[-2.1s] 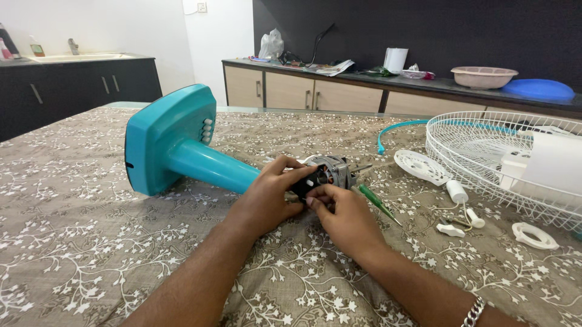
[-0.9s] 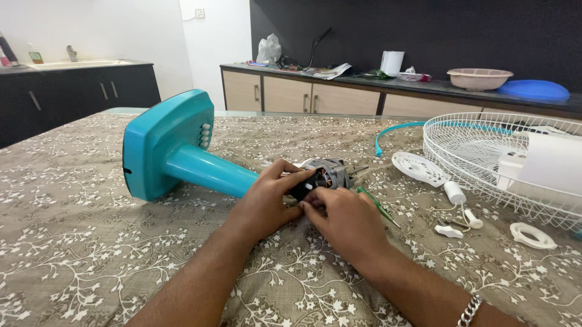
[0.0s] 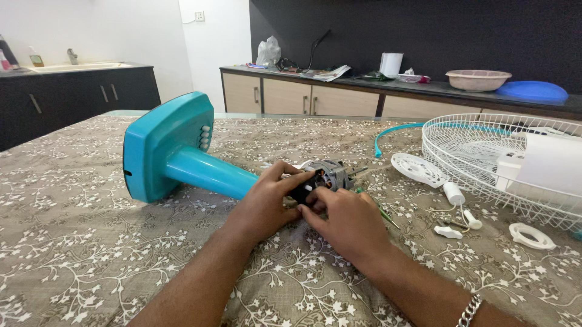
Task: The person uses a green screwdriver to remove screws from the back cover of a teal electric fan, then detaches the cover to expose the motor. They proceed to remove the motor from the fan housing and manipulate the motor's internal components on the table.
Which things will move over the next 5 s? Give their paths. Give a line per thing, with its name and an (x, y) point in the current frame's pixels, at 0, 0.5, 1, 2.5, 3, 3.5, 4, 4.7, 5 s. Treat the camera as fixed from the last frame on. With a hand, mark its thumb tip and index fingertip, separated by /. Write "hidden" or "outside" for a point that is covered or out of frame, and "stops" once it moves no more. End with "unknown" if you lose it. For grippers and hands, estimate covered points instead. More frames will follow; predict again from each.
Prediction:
green screwdriver: (382, 213) (382, 213) (382, 213) (382, 213) (382, 213) (370, 200) (364, 194) (340, 183) (328, 212)
right hand: (306, 212)/(313, 209) (306, 209)/(316, 208) (307, 213)/(314, 208) (304, 215)/(310, 204) (304, 210)/(310, 204) (342, 183)/(348, 191) (364, 205)/(372, 195) (331, 190)/(338, 174) (315, 228)/(316, 210)

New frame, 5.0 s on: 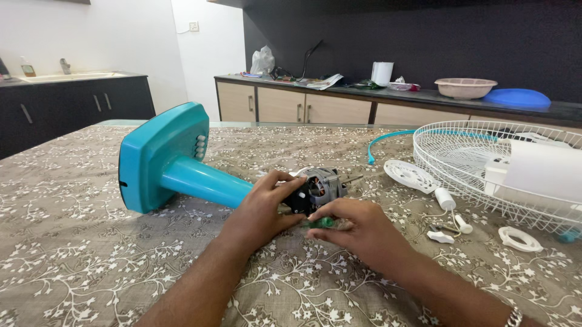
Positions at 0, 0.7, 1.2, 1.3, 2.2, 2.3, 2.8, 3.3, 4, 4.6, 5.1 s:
right hand: (311, 237)/(312, 219) (329, 217)/(327, 222) (317, 228)/(318, 221) (319, 231)/(321, 223) (322, 228)/(324, 226) (320, 231)/(325, 225) (324, 226)/(329, 227) (319, 223)/(329, 230) (317, 220)/(326, 229) (315, 221)/(326, 227) (312, 223)/(322, 222)

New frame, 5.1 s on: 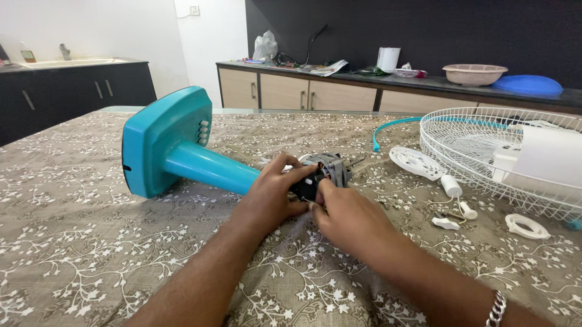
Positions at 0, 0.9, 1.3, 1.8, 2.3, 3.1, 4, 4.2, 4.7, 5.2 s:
green screwdriver: (317, 202) (316, 201) (327, 204) (331, 203) (330, 208) (329, 211) (312, 203) (315, 198) hidden hidden
right hand: (316, 208)/(327, 207) (317, 207)/(324, 206) (320, 206)/(326, 204) (324, 203)/(325, 195) (324, 210)/(324, 204) (321, 212)/(323, 214) (320, 204)/(315, 216) (322, 200)/(319, 213) (317, 202)/(325, 213) (314, 199)/(314, 215)

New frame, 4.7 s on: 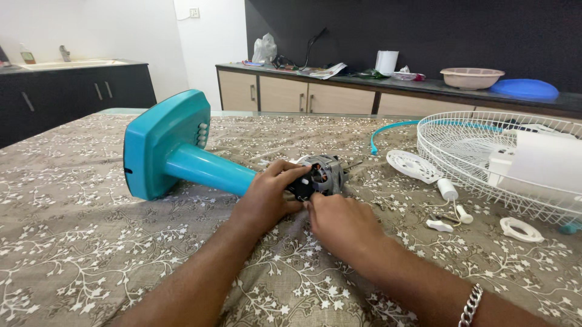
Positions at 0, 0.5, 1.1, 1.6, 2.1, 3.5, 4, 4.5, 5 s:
green screwdriver: hidden hidden hidden hidden hidden (405, 184) (404, 204) stops
left hand: (304, 208)/(309, 166) (299, 208)/(309, 167) (305, 211)/(308, 168) (300, 210)/(308, 168) (303, 210)/(308, 169) (200, 168)/(192, 179) (213, 154)/(211, 164) (199, 152)/(200, 159) (170, 158)/(168, 177)
right hand: (312, 204)/(320, 215) (310, 202)/(310, 217) (310, 207)/(322, 218) (309, 200)/(308, 215) (308, 205)/(317, 210) (399, 191)/(390, 184) (361, 176)/(371, 176) (333, 184)/(339, 185) (329, 195)/(335, 195)

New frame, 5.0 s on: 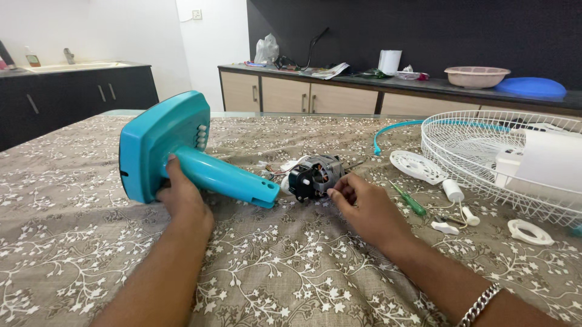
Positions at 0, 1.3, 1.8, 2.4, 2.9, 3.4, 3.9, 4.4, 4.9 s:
left hand: (170, 158)/(168, 177) (309, 191)/(292, 170) (221, 131)/(197, 113) (154, 175)/(99, 136) (292, 195)/(267, 144) (298, 216)/(279, 151) (315, 212)/(309, 157) (315, 205)/(306, 154) (311, 200)/(306, 156)
right hand: (331, 194)/(337, 194) (327, 203)/(334, 204) (316, 184)/(341, 159) (304, 203)/(332, 151) (313, 190)/(325, 155) (330, 185)/(324, 156) (346, 170)/(341, 157) (388, 193)/(387, 186) (380, 207)/(380, 202)

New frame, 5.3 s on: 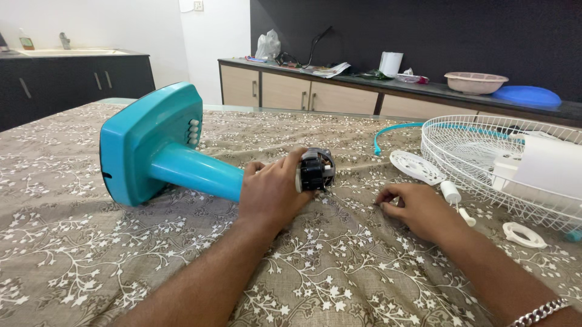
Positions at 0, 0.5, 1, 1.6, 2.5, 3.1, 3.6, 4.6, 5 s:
right hand: (380, 208)/(379, 204) (384, 208)/(382, 199) (383, 212)/(388, 210) (383, 194)/(380, 195) (376, 170)/(374, 173) (378, 206)/(381, 204) (373, 194)/(369, 189) (385, 195)/(383, 194) (388, 205)/(388, 203)

